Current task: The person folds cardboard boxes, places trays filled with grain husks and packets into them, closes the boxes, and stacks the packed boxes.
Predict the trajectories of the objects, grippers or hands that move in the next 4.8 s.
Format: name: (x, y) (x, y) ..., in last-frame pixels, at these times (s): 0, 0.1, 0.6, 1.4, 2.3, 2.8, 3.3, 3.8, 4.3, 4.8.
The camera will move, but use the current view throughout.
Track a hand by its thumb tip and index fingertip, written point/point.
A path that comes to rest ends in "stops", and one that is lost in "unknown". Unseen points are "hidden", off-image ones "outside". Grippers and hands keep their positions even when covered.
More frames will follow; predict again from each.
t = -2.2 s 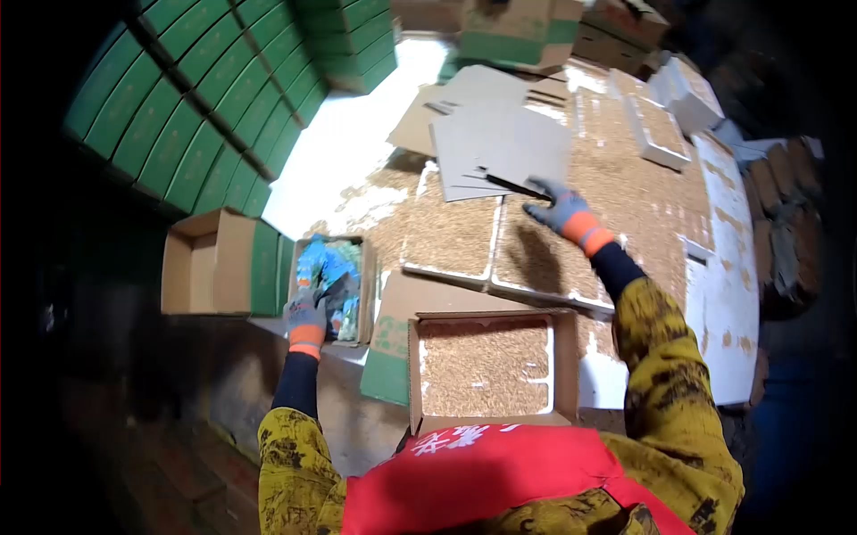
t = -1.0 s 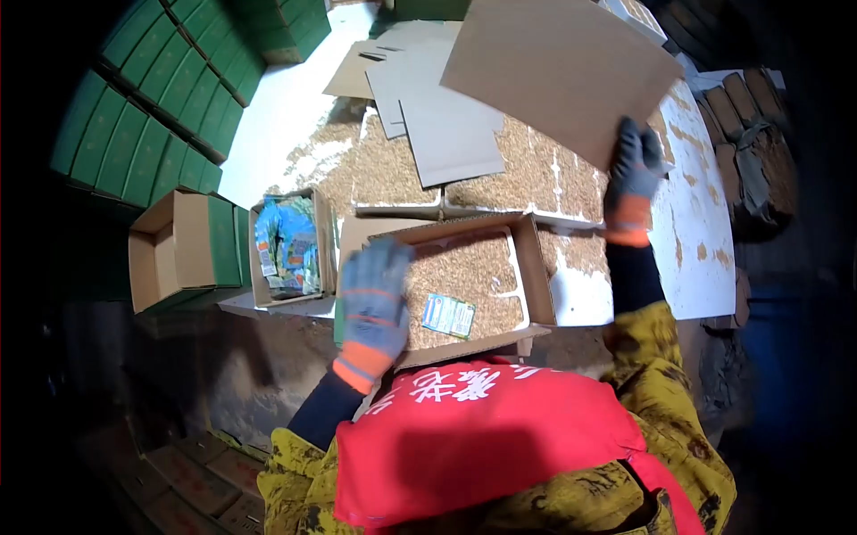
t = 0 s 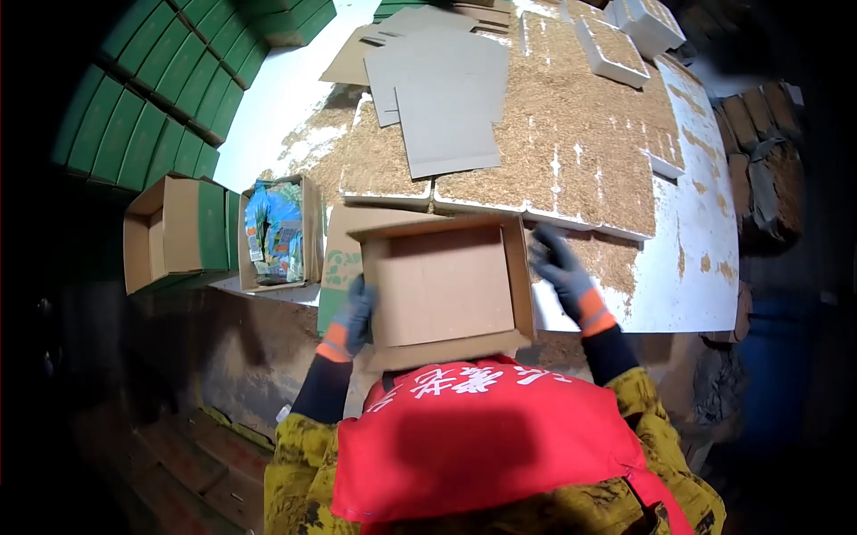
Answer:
green and brown cardboard box: (442, 290) (436, 290) (347, 222) (147, 215) stops
green and brown cardboard box: (340, 261) (340, 261) (340, 261) (340, 261) (454, 281) (526, 324) (482, 314) (458, 306) (493, 319) (482, 294)
left hand: (380, 293)/(368, 269) (399, 293)/(369, 273) (175, 296)/(171, 274) (169, 292)/(172, 285) (395, 316)/(373, 266) (405, 326)/(414, 306) (346, 254)/(327, 252) (441, 304)/(437, 271) (388, 287)/(373, 261) (385, 213)/(396, 203)
right hand: (525, 270)/(530, 236) (488, 278)/(508, 248) (416, 221)/(389, 222) (194, 224)/(198, 210) (533, 304)/(542, 285) (589, 310)/(631, 268) (544, 410)/(551, 403) (488, 329)/(510, 272) (582, 271)/(565, 249) (529, 351)/(521, 335)

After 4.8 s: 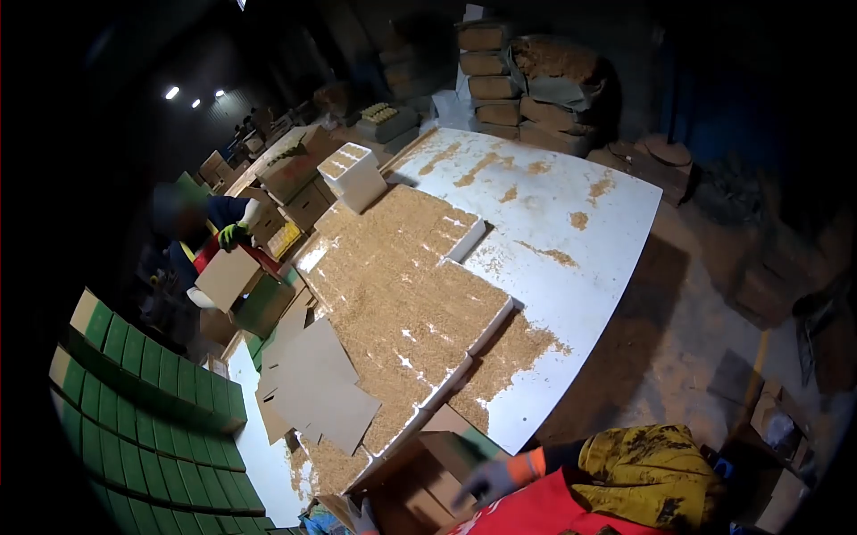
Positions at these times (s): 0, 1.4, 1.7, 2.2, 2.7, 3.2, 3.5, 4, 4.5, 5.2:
green and brown cardboard box: (422, 488) (427, 492) (421, 485) (400, 526) (408, 492) (408, 492) (408, 492) (417, 504) (414, 492) (422, 481)
white foam tray of husks: (466, 302) (569, 337) (536, 361) (416, 484) (440, 480) (413, 493) (413, 493) hidden hidden hidden
cardboard sheet: (331, 399) (331, 399) (331, 399) (331, 399) (331, 399) (329, 398) (320, 403) (401, 452) (419, 486) hidden
left hand: (349, 493)/(351, 482) (362, 506)/(366, 499) (372, 504)/(364, 489) (354, 497)/(363, 482) outside outside outside (408, 518)/(400, 502) (382, 512)/(356, 505) (406, 506)/(389, 504)
right hand: (473, 492)/(462, 487) (617, 334)/(607, 334) (581, 369)/(575, 355) (428, 465)/(429, 418) (452, 457)/(457, 440) (364, 426)/(333, 409) (353, 409)/(326, 410) (423, 439)/(425, 386) (450, 496)/(424, 480) (440, 463)/(439, 439)

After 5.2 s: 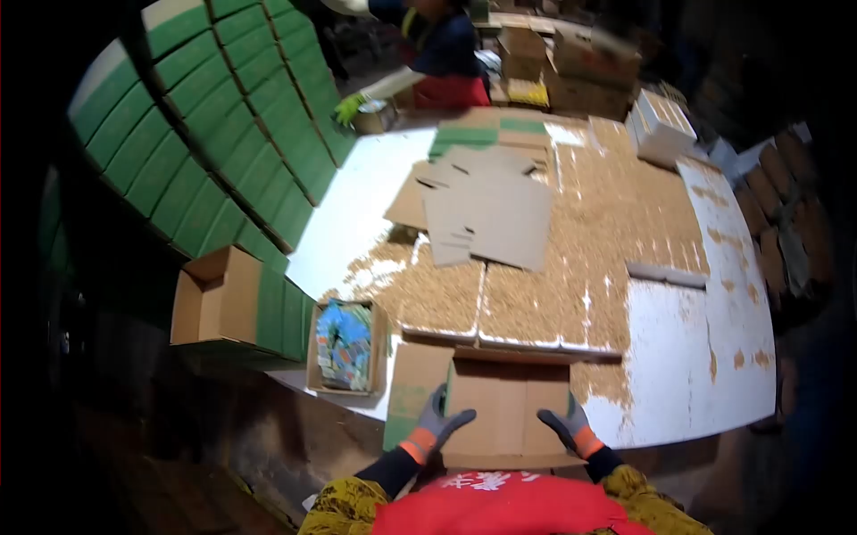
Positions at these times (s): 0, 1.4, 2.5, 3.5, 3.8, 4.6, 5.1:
green and brown cardboard box: (510, 408) (208, 285) stops
green and brown cardboard box: (418, 388) (418, 388) (539, 427) (498, 415) (504, 412) (497, 411) (491, 418)
white foam tray of husks: (589, 308) (589, 308) (589, 308) (589, 308) (589, 308) (589, 308) (611, 329)
left hand: (470, 411)/(445, 386) (327, 422)/(311, 384) (442, 410)/(450, 394) (447, 388)/(440, 377) (425, 375)/(391, 364) (410, 374)/(413, 360) (424, 360)/(423, 354)
right hand: (543, 411)/(554, 389) (510, 381)/(532, 365) (598, 405)/(632, 372) (529, 417)/(532, 374) (527, 453)/(523, 417) (573, 440)/(566, 415) (644, 361)/(651, 358)

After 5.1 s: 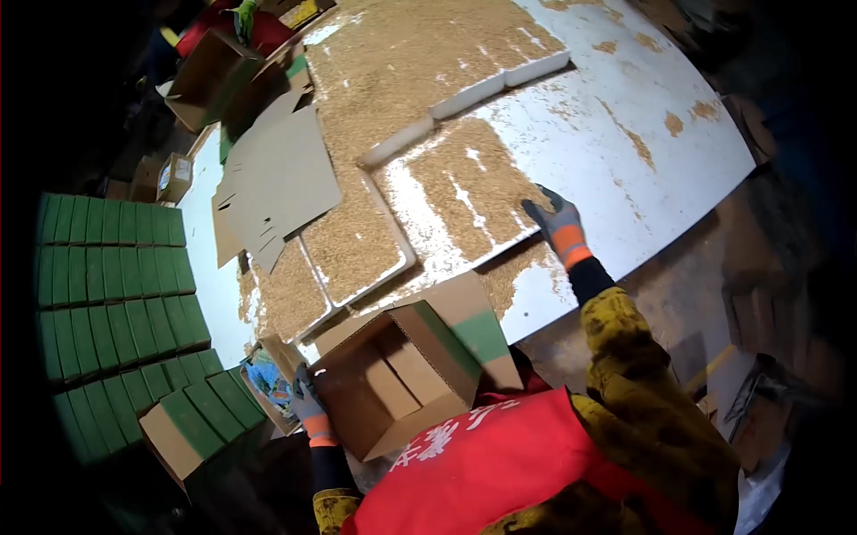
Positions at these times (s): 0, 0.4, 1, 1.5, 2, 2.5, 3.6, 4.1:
green and brown cardboard box: (395, 379) (390, 359) (367, 378) (406, 369) (406, 369) (406, 369) (391, 374) (384, 379)
white foam tray of husks: (469, 190) (592, 255) (435, 355) (379, 390) (364, 388) (364, 388) hidden hidden
cardboard sheet: (295, 171) (295, 171) (295, 171) (295, 171) (297, 172) (311, 161) (408, 364) (396, 358)
left hand: (301, 376)/(303, 365) (298, 363)/(299, 356) (308, 365)/(310, 354) (272, 404)/(266, 396) (278, 399)/(273, 397) (257, 428)/(253, 419) (331, 415)/(310, 398) (326, 414)/(303, 397)
right hand: (526, 205)/(541, 191) (658, 264)/(676, 246) (515, 372)/(517, 312) (395, 382)/(409, 348) (292, 254)/(282, 217) (293, 215)/(282, 201) (384, 401)/(345, 384) (381, 418)/(337, 409)

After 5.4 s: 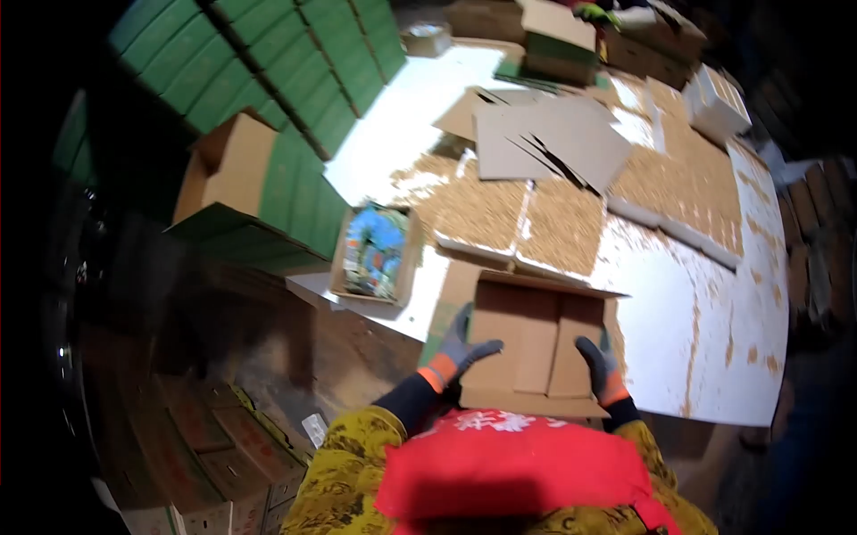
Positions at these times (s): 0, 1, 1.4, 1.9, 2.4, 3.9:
green and brown cardboard box: (538, 345) (207, 159) (222, 152) stops
green and brown cardboard box: (453, 305) (453, 305) (453, 305) (520, 333) (549, 333) (530, 305)
left hand: (499, 346)/(467, 304) (198, 244)/(197, 233) (361, 317)/(347, 279) (473, 329)/(463, 298) (493, 316)/(498, 287) (476, 305)/(487, 304)
right hand: (578, 345)/(590, 322) (231, 148)/(250, 135) (480, 298)/(494, 282) (592, 343)/(619, 337) (642, 334)/(638, 321) (556, 388)/(547, 360)

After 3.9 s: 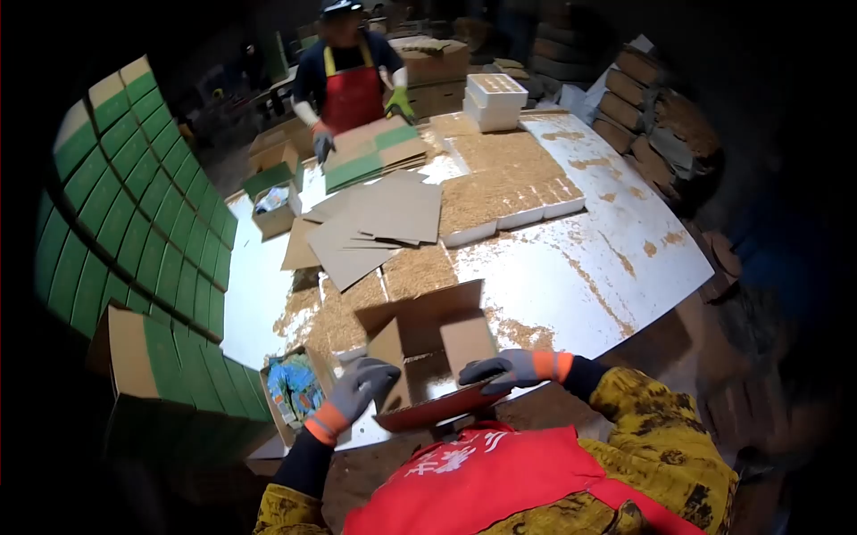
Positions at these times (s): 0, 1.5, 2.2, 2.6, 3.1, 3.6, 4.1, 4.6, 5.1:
green and brown cardboard box: (428, 356) (412, 397) (408, 402) (411, 386) (421, 366) (439, 377) (437, 373) stops
white foam tray of husks: (420, 274) (420, 274) (473, 293) (584, 338) (548, 314) (427, 366) (439, 381) (439, 381) (446, 370)
cardboard sheet: (402, 211) (402, 211) (402, 211) (402, 211) (402, 211) (402, 211) (402, 211) (396, 212) (406, 233)
small blue-green packet: hidden hidden hidden hidden hidden hidden hidden (287, 396) (426, 358)
left hand: (382, 378)/(393, 375) (335, 392)/(345, 379) (341, 402)/(329, 398) (345, 389)/(329, 381) (367, 369)/(348, 364) (368, 373)/(360, 360) (303, 402)/(288, 396) (288, 407)/(291, 412) (407, 376)/(403, 356)
right hand: (486, 394)/(466, 382) (484, 421)/(476, 411) (514, 296)/(516, 292) (620, 348)/(628, 338) (603, 334)/(596, 319) (456, 350)/(470, 317) (421, 338)/(430, 333) (422, 237)/(411, 226) (464, 227)/(458, 225)

